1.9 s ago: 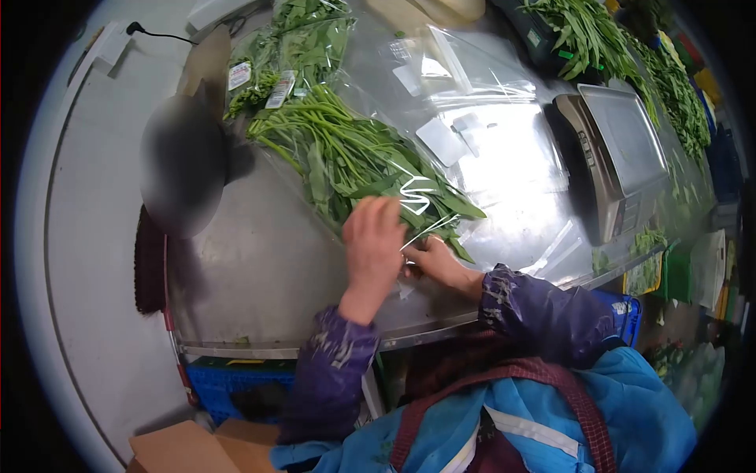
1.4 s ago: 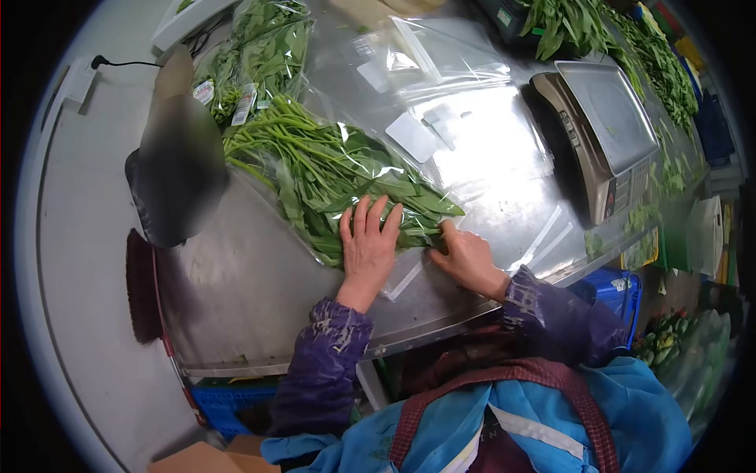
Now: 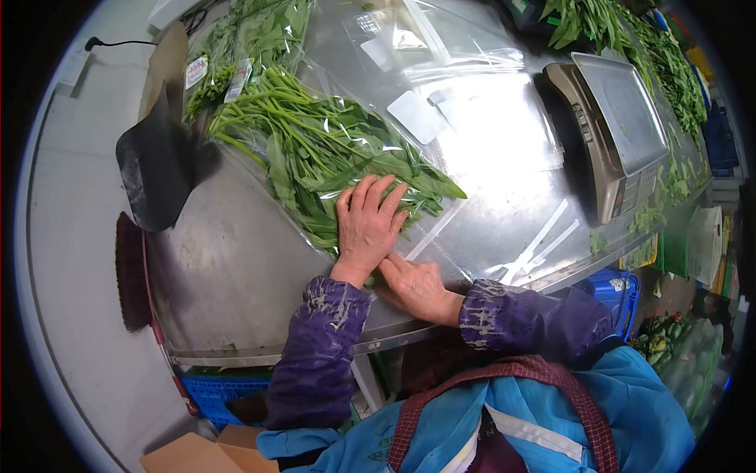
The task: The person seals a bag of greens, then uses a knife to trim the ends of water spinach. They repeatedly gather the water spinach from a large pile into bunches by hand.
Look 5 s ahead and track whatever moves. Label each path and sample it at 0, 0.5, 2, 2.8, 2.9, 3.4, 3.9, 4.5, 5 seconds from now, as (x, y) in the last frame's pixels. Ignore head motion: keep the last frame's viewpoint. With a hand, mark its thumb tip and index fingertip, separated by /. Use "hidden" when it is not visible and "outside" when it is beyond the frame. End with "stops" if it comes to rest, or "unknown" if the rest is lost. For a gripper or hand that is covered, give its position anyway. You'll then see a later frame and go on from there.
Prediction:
clear bag of water spinach: (331, 160) (330, 161) (345, 170) (323, 165) (322, 166) (311, 199) (331, 282) (297, 291) (280, 277)
left hand: (401, 213)/(402, 186) (401, 216)/(405, 188) (441, 263)/(428, 220) (343, 246)/(310, 239) (338, 244)/(303, 239) (220, 285)/(237, 298) (278, 295)/(271, 285) (358, 336)/(335, 302) (343, 342)/(320, 300)
right hand: (382, 287)/(387, 271) (439, 283)/(422, 273) (471, 194)/(460, 191) (427, 164)/(430, 149) (427, 164)/(433, 133) (420, 115)/(428, 134) (415, 207)/(414, 191) (413, 318)/(394, 274) (402, 306)/(382, 267)

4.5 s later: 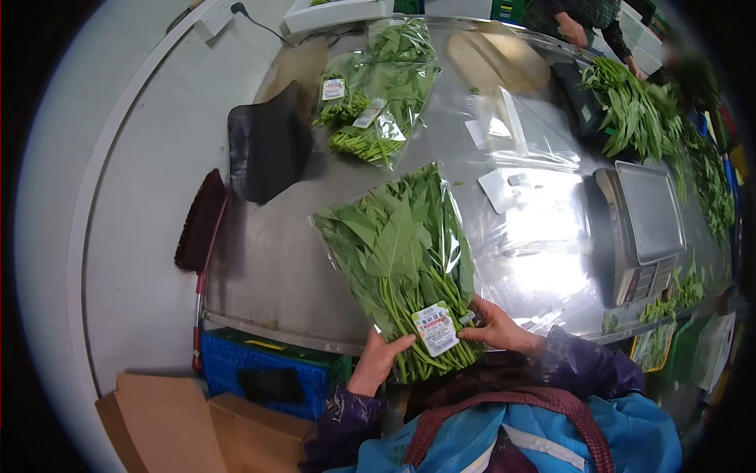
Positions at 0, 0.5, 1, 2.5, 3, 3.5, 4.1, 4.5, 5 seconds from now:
clear bag of water spinach: (404, 270) (403, 260) (351, 97) (558, 114) stops
blue plastic crate: (594, 404) (594, 404) (594, 404) (594, 404) (594, 404) (594, 404) (607, 405) (603, 395) (647, 376)
left hand: (412, 336)/(400, 307) (407, 330)/(396, 296) (299, 213)/(297, 209) unknown
right hand: (459, 335)/(453, 297) (455, 320)/(447, 288) (389, 109)/(391, 92) unknown

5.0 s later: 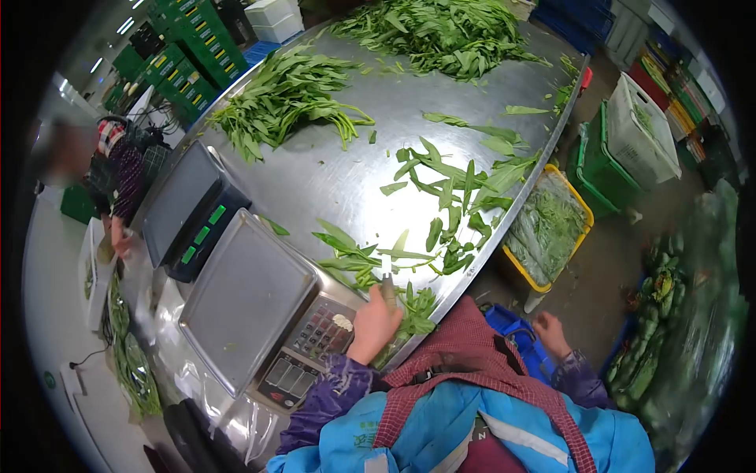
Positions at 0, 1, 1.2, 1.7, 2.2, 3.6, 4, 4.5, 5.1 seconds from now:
curved knife with wooden handle: (387, 281) (533, 178) (554, 165) (572, 172) (567, 172) (564, 139) (563, 134) (551, 99) (578, 63)
heap of loose leaf scraps: (437, 213) (467, 184) (461, 190) (514, 153) (510, 150) (513, 152) (510, 153) (505, 146) (549, 68)
left hand: (399, 308)/(377, 287) (463, 210)/(432, 197) (373, 247)/(348, 243) (497, 137)/(484, 123) (521, 173)/(503, 153) (520, 169)/(504, 156) (525, 177)/(500, 157) (533, 162)/(512, 143) (564, 64)/(553, 55)
right hand: (531, 327)/(534, 319) (532, 187)/(527, 188) (552, 173)/(548, 172) (571, 177)/(567, 177) (563, 175)/(561, 176) (551, 135)/(560, 137) (551, 134)/(559, 136) (544, 103)/(547, 103) (574, 66)/(574, 67)

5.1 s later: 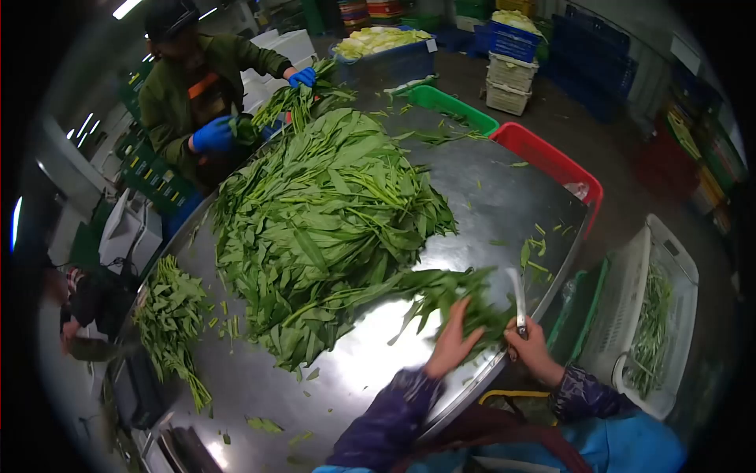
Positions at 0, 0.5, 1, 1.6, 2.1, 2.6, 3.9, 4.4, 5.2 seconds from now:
curved knife with wooden handle: (521, 319) (471, 352) (470, 344) (470, 344) (470, 344) (470, 344) (470, 344) (470, 344) (438, 364)
heap of loose leaf scraps: (470, 305) (519, 255) (548, 190) stops
single water spinach stalk: (372, 290) (385, 288) (354, 352) (325, 380) (310, 381) (317, 379) outside hidden hidden
bunch of water spinach: hidden hidden hidden (296, 155) (285, 160) (285, 154) (303, 413) (307, 417) (321, 404)
left hand: (477, 337)/(465, 306) (333, 291)/(344, 294) (321, 337)/(323, 333) (304, 374)/(308, 368) (302, 374)/(306, 371) (310, 371)/(317, 367) outside (361, 418)/(355, 400) (358, 394)/(344, 381)
right hand: (503, 333)/(507, 330) (478, 362)/(475, 347) (517, 218)/(515, 204) (278, 198)/(274, 191) (262, 205)/(251, 188) (261, 207)/(249, 190) (363, 357)/(349, 350) (422, 344)/(411, 333) (444, 377)/(439, 367)

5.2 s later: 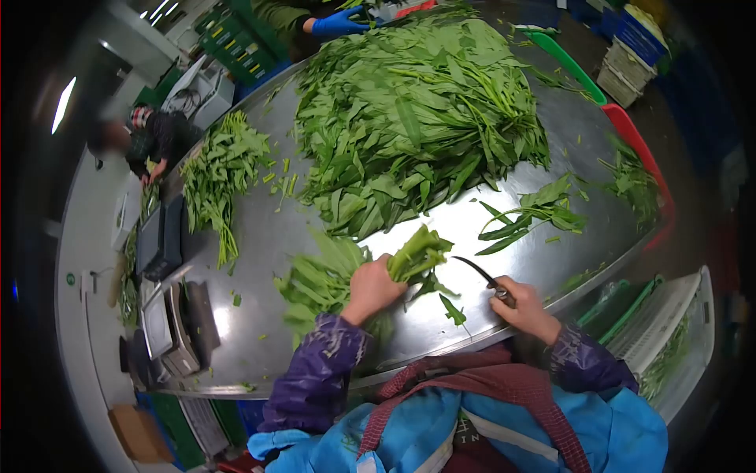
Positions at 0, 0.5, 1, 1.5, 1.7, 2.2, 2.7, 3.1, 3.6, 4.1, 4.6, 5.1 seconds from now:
curved knife with wooden handle: (493, 284) (467, 266) (480, 268) stops
bunch of water spinach: (360, 281) (408, 306) (378, 291) (413, 287) (416, 289) (407, 285) (335, 288) (330, 303) (341, 301) (313, 322) (300, 341) (302, 334)
left hand: (400, 286)/(391, 267) (422, 299)/(426, 279) (393, 242)/(378, 213) (349, 259)/(342, 247) (405, 331)/(406, 298) (433, 343)/(424, 313) (315, 331)/(311, 297) (297, 333)/(308, 295) (301, 337)/(312, 296) (276, 352)/(289, 316) (273, 357)/(287, 329) (276, 357)/(284, 324)
right hand: (495, 299)/(494, 286) (475, 276)/(474, 263) (430, 322)/(445, 247) (420, 277)/(409, 260) (408, 275)/(409, 257) (403, 272)/(420, 246) (443, 318)/(442, 315) (432, 323)/(430, 316) (405, 303)/(406, 276) (444, 236)/(445, 237) (346, 323)/(337, 319) (426, 250)/(435, 237)

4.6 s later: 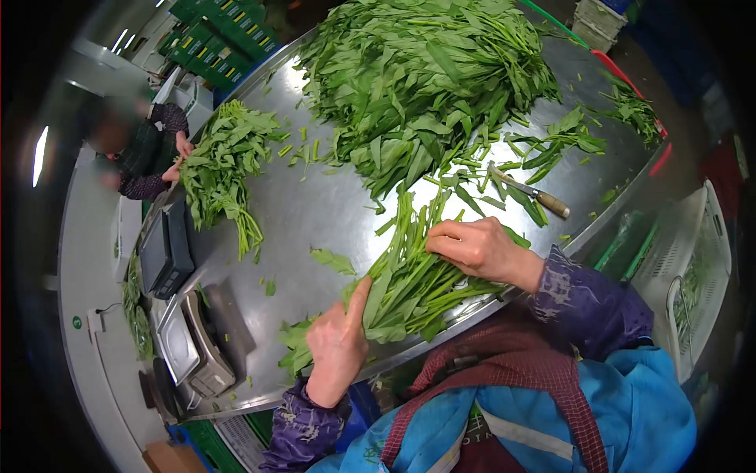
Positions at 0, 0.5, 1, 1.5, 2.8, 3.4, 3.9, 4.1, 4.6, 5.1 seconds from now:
bunch of water spinach: (396, 284) (397, 276) (425, 255) (428, 265) (429, 277) (419, 275) (421, 271) (417, 272) (432, 269) (426, 283)
left hand: (348, 326)/(367, 280) (353, 324)/(364, 274) (374, 310)/(391, 259) (382, 320)/(395, 274) (389, 308)/(410, 272) (381, 310)/(398, 267) (373, 310)/(391, 265) (366, 317)/(377, 272) (385, 311)/(401, 268) (379, 319)/(385, 278)
right hand: (442, 250)/(434, 246) (497, 167)/(500, 155) (481, 158)/(473, 144) (507, 114)/(496, 109) (473, 231)/(461, 219) (496, 125)/(496, 119) (476, 140)/(466, 140) (482, 152)/(473, 160) (476, 177)/(484, 183) (514, 128)/(509, 128)

